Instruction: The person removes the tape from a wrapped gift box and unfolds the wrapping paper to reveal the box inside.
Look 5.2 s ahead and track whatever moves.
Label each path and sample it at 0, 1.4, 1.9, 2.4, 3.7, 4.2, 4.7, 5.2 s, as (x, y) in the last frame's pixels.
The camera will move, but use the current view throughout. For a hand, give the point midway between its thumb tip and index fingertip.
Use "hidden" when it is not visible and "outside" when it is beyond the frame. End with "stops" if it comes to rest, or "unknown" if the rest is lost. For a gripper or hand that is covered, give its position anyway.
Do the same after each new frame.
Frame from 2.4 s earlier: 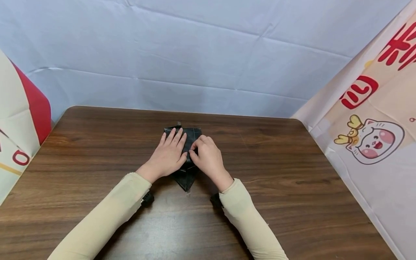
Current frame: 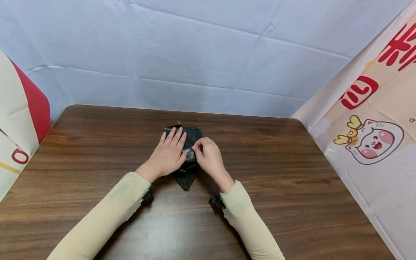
black wrapping paper: (186, 155) (186, 155) (186, 155) (186, 155) (186, 154) (178, 152) (176, 155) (170, 155)
clear tape strip: (190, 154) (194, 151) (200, 148) (200, 148) hidden hidden hidden hidden
right hand: (199, 147) (208, 144) (210, 144) (209, 145) (202, 142) (188, 152) (184, 157) (185, 153)

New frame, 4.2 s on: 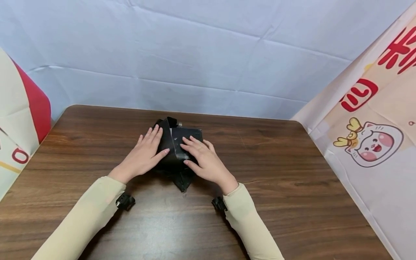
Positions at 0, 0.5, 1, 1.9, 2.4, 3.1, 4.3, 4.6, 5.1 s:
black wrapping paper: (177, 153) (175, 156) (169, 155) (164, 162) (182, 173) (186, 173) (186, 170) (185, 167) (185, 163)
purple gift box: hidden (172, 147) (172, 147) (174, 151) (179, 152) (183, 152) (185, 145) stops
left hand: (170, 139) (169, 148) (152, 149) (164, 181) (197, 226) (203, 233) (169, 183) (164, 151) (166, 133)
right hand: (187, 152) (184, 157) (185, 154) (187, 155) (190, 151) (194, 152) (203, 123) (210, 123) (211, 130)

